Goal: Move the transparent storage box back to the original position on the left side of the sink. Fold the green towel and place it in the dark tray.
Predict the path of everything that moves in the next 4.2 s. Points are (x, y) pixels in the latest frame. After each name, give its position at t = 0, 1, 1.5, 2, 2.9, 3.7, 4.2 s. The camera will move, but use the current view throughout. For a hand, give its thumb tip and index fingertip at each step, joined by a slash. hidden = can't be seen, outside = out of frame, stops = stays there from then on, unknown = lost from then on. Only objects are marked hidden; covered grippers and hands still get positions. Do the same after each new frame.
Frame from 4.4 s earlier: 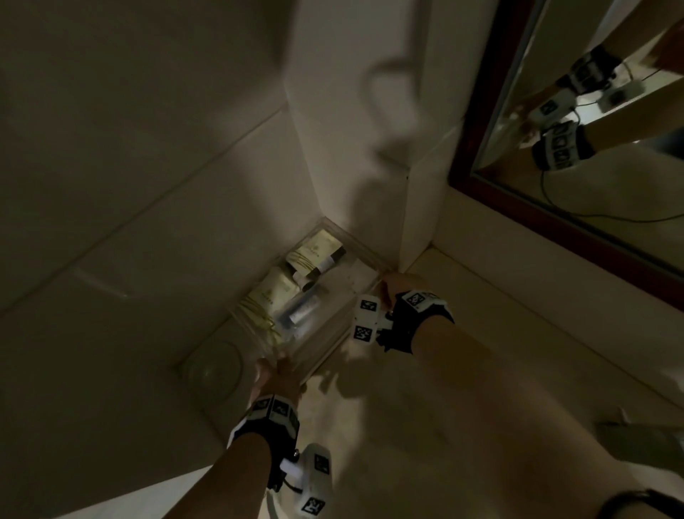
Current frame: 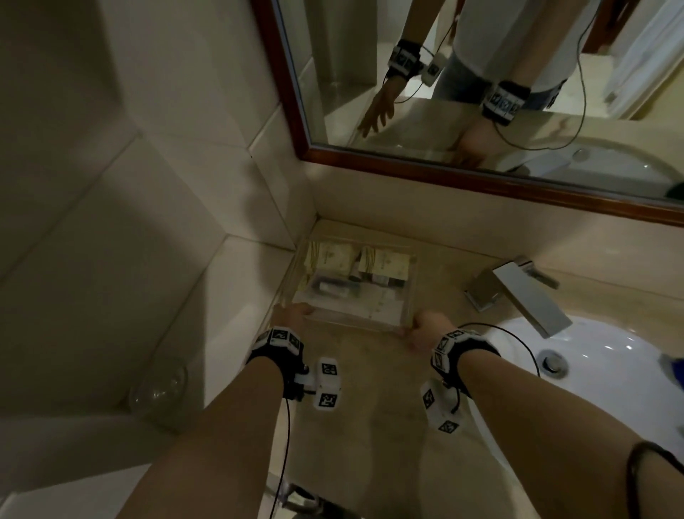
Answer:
transparent storage box: (351, 284) (357, 259) (355, 248) stops
left hand: (313, 311)/(302, 313) (325, 273)/(281, 269) unknown
right hand: (401, 330)/(414, 339) (400, 302)/(409, 305) unknown

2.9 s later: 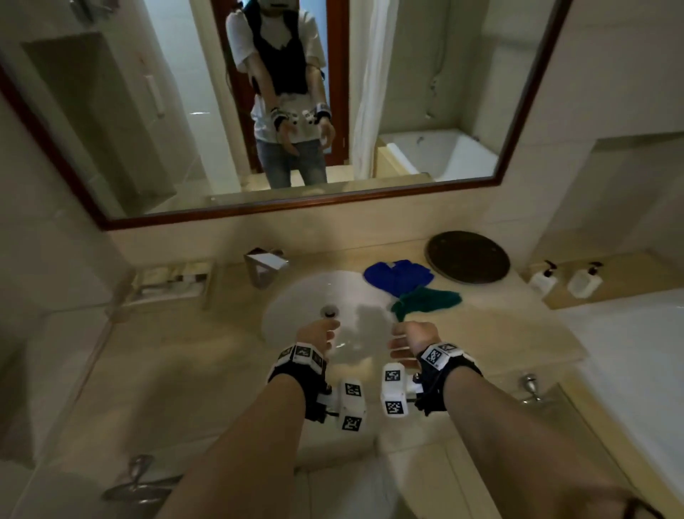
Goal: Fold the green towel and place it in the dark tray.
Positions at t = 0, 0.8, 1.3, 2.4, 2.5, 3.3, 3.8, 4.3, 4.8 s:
green towel: (424, 302) (424, 302) (424, 302) (427, 309) (426, 304) (434, 271) (442, 254) (446, 239) (457, 335)
left hand: (339, 325)/(340, 330) (453, 297)/(449, 303) (418, 276)/(417, 282) (418, 290)/(415, 288) (416, 284)/(414, 283) (431, 243)/(427, 241) (427, 220)/(429, 219) (422, 223)/(426, 221) (434, 354)/(435, 352)
right hand: (395, 331)/(391, 340) (493, 300)/(489, 307) (457, 281)/(457, 282) (448, 290)/(450, 290) (450, 285)/(450, 285) (474, 241)/(467, 239) (487, 231)/(480, 232) (496, 217)/(493, 220) (516, 346)/(528, 349)

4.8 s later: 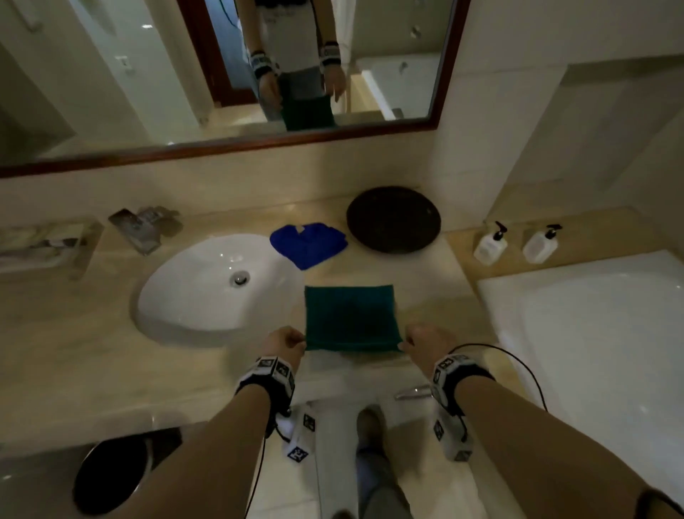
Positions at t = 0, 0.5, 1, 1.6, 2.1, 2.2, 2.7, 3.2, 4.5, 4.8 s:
green towel: (351, 318) (353, 349) (358, 338) (356, 332) (357, 333) (357, 335) (353, 327) (353, 331) (327, 326) (337, 333)
left hand: (305, 345)/(305, 343) (300, 374)/(301, 373) (302, 331)/(306, 330) (302, 313)/(303, 313) (299, 320)/(297, 320) (301, 322)/(299, 323) (390, 341)/(383, 343) (392, 352)/(383, 346) (347, 337)/(331, 339) (353, 357)/(345, 350)
right hand: (400, 339)/(412, 344) (418, 372)/(418, 375) (416, 327)/(414, 331) (400, 305)/(402, 310) (396, 304)/(400, 303) (394, 304)/(396, 303) (401, 300)/(391, 308) (398, 311)/(392, 310) (347, 318)/(338, 311) (362, 321)/(353, 320)

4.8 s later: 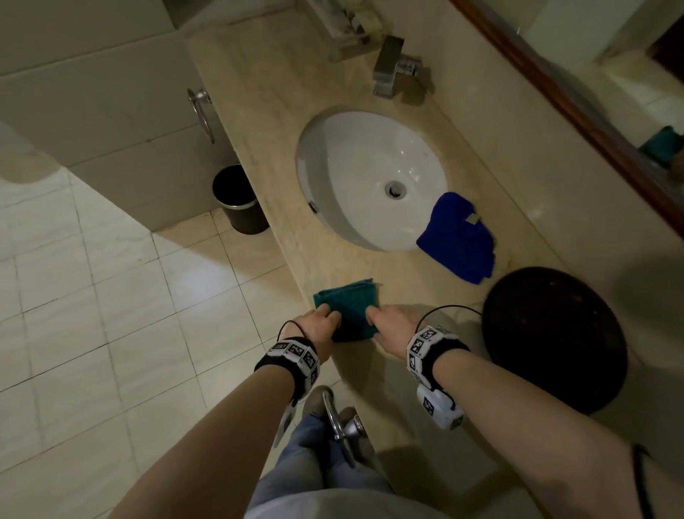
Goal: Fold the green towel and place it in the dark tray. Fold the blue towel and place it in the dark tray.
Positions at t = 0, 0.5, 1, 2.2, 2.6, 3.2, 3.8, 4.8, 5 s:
green towel: (351, 308) (352, 306) (348, 311) (555, 305) (543, 304) hidden hidden hidden hidden
blue towel: (457, 239) (457, 239) (457, 239) (457, 239) (457, 239) (458, 238) (462, 236) (401, 286) (392, 285)
left hand: (328, 333)/(336, 323) (324, 303)/(325, 297) (332, 305)/(315, 300) (532, 299)/(528, 292) (529, 295)/(520, 285) (436, 224)/(420, 217) (438, 224)/(426, 212) (366, 259)/(372, 250) (344, 271)/(358, 264)
right hand: (377, 332)/(374, 321) (376, 293)/(373, 297) (362, 308)/(368, 294) (581, 313)/(592, 316) (579, 311)/(591, 320) (492, 239)/(494, 240) (480, 230)/(480, 232) (431, 258)/(431, 271) (437, 255)/(435, 265)

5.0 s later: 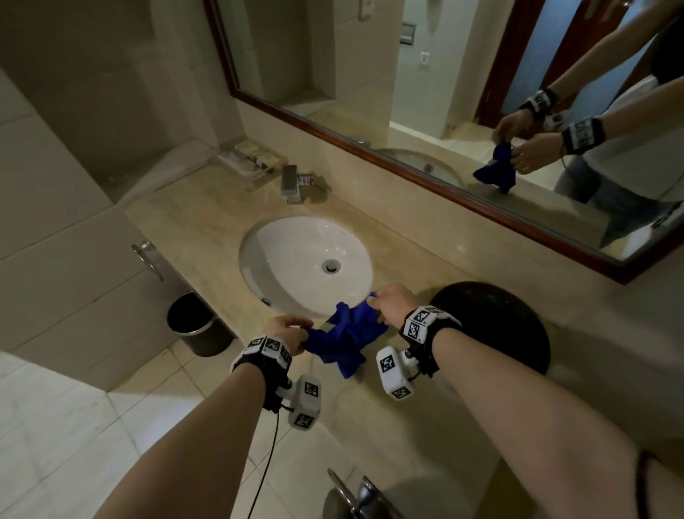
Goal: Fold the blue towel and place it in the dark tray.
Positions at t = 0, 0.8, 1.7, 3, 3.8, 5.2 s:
blue towel: (344, 335) (348, 294) (354, 302) (390, 292) (348, 360) (326, 391)
left hand: (302, 338)/(312, 328) (338, 300)/(339, 291) (316, 302)/(304, 306) (366, 201)/(364, 200) (289, 311)/(287, 311) (290, 317)/(292, 319)
right hand: (366, 298)/(369, 307) (336, 233)/(334, 231) (405, 225)/(401, 226) (568, 305)/(563, 304) (424, 446)/(425, 448) (404, 477)/(404, 470)

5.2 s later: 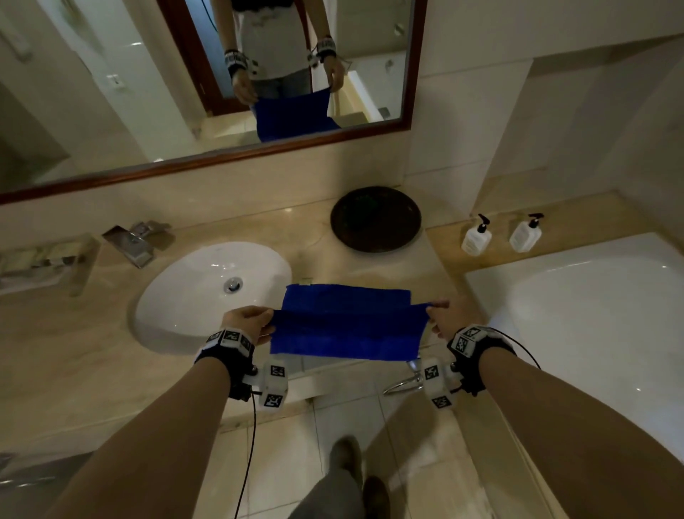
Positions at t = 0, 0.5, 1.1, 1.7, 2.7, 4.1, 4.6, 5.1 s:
blue towel: (347, 322) (350, 315) (360, 323) (350, 313) (326, 304) (317, 312) (354, 321) (348, 316)
left hand: (270, 313)/(273, 313) (289, 278)/(290, 281) (289, 295)/(283, 299) (419, 338)/(403, 333) (307, 334)/(304, 320) (347, 340)/(334, 332) (380, 354)/(374, 346) (344, 347)/(340, 345)
right hand: (430, 306)/(425, 306) (414, 286)/(416, 293) (404, 276)/(410, 274) (405, 295)/(403, 292) (328, 275)/(325, 270) (354, 290)/(344, 297) (385, 296)/(380, 304) (355, 291)/(354, 297)

